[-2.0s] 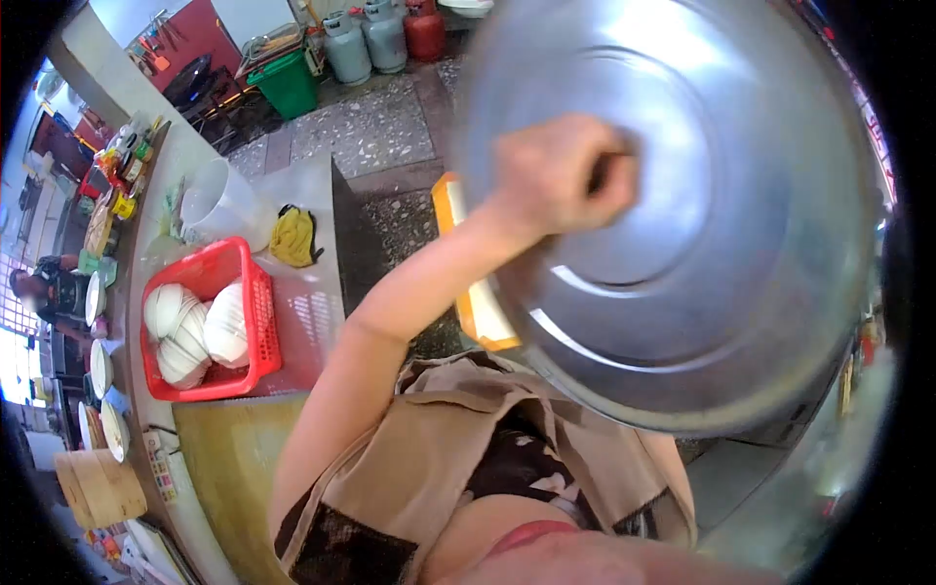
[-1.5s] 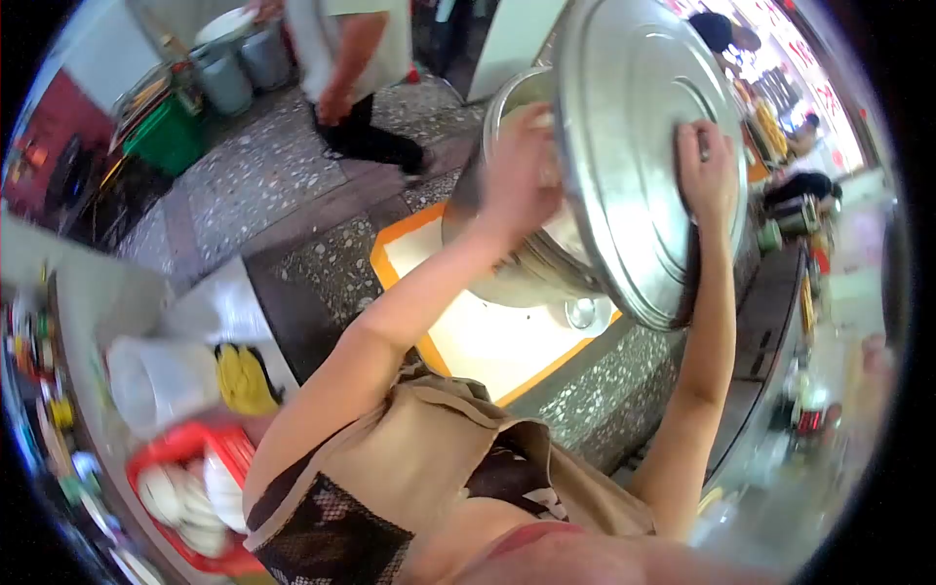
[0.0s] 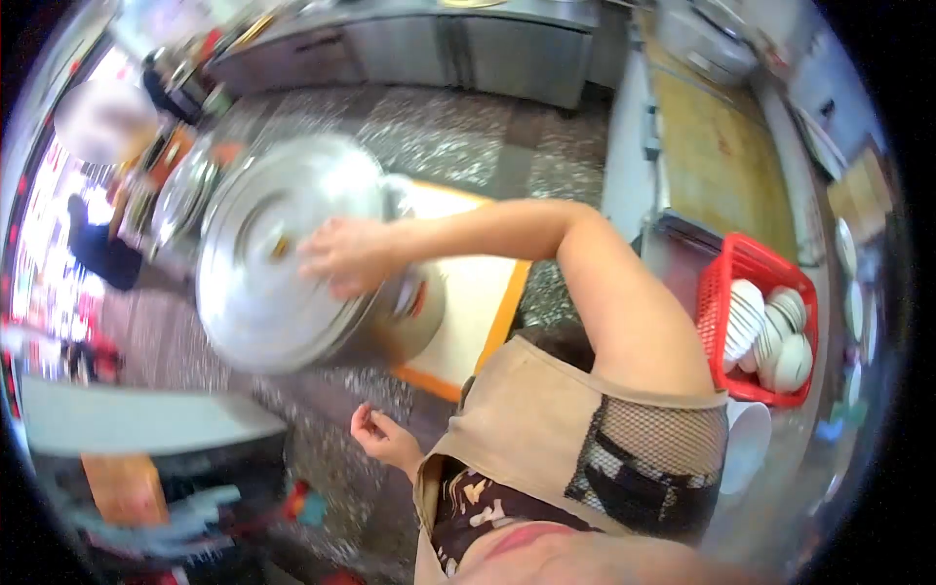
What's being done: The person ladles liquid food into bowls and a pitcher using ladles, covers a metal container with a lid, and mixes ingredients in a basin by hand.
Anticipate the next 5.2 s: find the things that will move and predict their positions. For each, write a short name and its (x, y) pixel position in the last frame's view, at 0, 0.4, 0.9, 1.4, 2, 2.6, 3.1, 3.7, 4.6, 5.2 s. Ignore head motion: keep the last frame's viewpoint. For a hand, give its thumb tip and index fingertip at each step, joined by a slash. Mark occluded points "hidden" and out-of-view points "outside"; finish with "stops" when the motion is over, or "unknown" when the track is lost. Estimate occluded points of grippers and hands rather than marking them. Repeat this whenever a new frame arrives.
large round metal lid: (290, 252) (234, 316) stops
yellowed chest freezer lid with gray handle: (717, 161) (717, 161) (735, 158) (824, 167) (752, 154) (752, 197) stops
stainless steel fridge door: (526, 61) (526, 61) (526, 61) (526, 61) (526, 61) (526, 61) (526, 61) (526, 61) (519, 51) (517, 131)
left hand: (374, 417)/(365, 410) (389, 331)/(391, 320) (496, 128)/(496, 124) (606, 37)/(610, 36) (643, 36)/(648, 36) (625, 12)/(630, 11) (543, 24)/(544, 26) (407, 27)/(396, 31) (402, 31)/(404, 30) (408, 48)/(402, 46)
right hand: (342, 285)/(312, 268) (617, 135)/(616, 134) (634, 132)/(643, 140) (749, 34)/(759, 40) (720, 61)/(732, 60) (684, 32)/(684, 41) (638, 17)/(636, 22) (532, 48)/(530, 50) (422, 27)/(428, 31) (481, 108)/(479, 115)

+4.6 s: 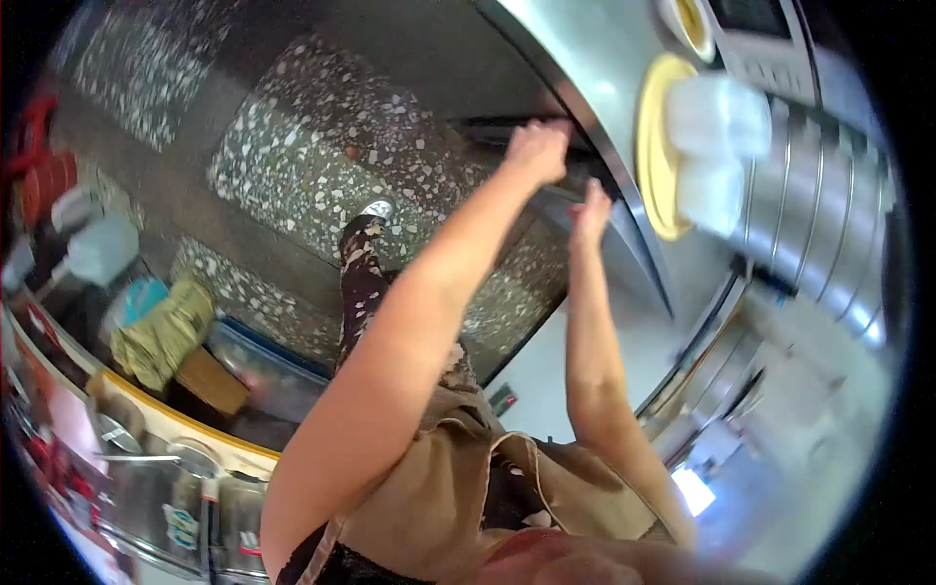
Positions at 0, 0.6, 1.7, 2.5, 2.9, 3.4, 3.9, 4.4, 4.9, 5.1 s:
stainless steel fridge door: (614, 256) (518, 346) (525, 357) (589, 296) (636, 341) stops
blue plastic basin: hidden (601, 137) (590, 270) (606, 445) (590, 468) (591, 508) (578, 493) (582, 505) stops
left hand: (552, 157)/(554, 139) (511, 121)/(504, 102) (593, 257)/(595, 250) (638, 482)/(659, 440) (627, 473)/(633, 453) (619, 498)/(623, 492) (603, 489)/(605, 486) (596, 498)/(596, 490) stops
right hand: (586, 187)/(583, 197) (512, 423)/(505, 423) (521, 441)/(511, 438) (525, 372)/(500, 352) (556, 483)/(552, 471) (561, 539)/(555, 537) (553, 525)/(545, 523) (580, 502)/(585, 499) (577, 504)/(578, 501) (580, 503)/(575, 502)

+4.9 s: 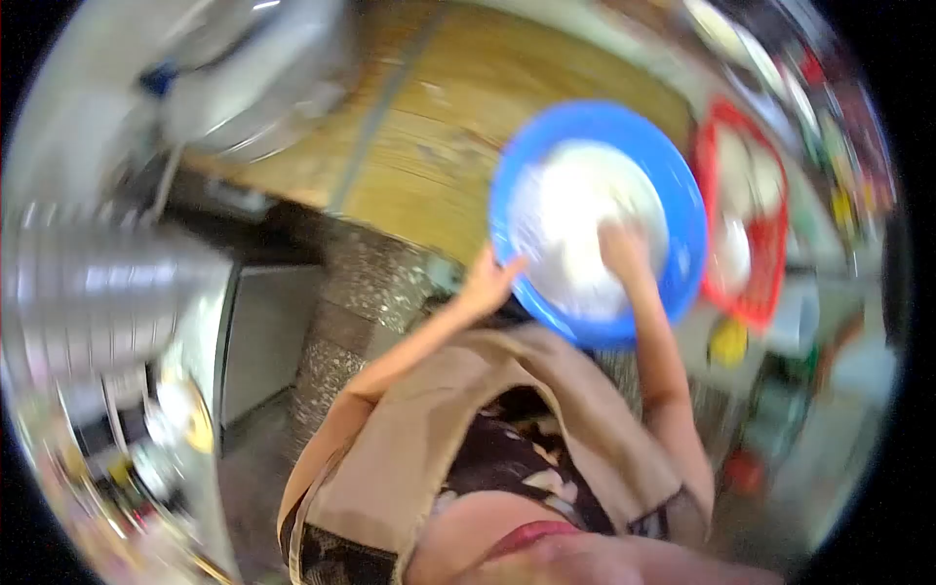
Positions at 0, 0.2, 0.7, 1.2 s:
left hand: (521, 259)/(513, 240) (515, 262)/(508, 249) (298, 384)/(297, 383) (237, 443)/(226, 431)
right hand: (608, 230)/(606, 221) (599, 231)/(604, 235) (488, 238)/(498, 223) (262, 418)/(263, 414)

